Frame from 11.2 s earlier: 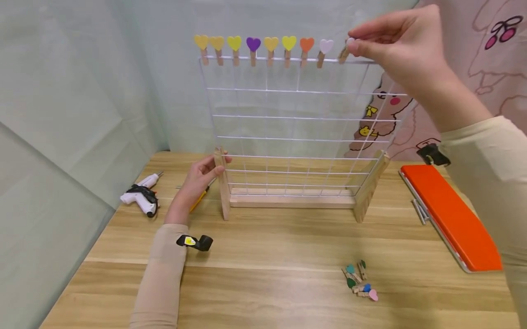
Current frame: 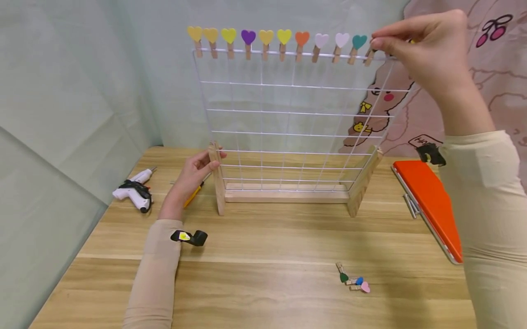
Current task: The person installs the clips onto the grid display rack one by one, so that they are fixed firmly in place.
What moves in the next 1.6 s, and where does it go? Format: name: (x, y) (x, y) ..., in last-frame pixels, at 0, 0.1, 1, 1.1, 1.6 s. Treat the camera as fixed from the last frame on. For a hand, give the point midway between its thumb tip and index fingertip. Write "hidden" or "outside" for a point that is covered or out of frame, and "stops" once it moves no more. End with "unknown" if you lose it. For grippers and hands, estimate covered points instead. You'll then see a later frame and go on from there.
right hand: (371, 36) (371, 36) (378, 89) (361, 127) (333, 254)

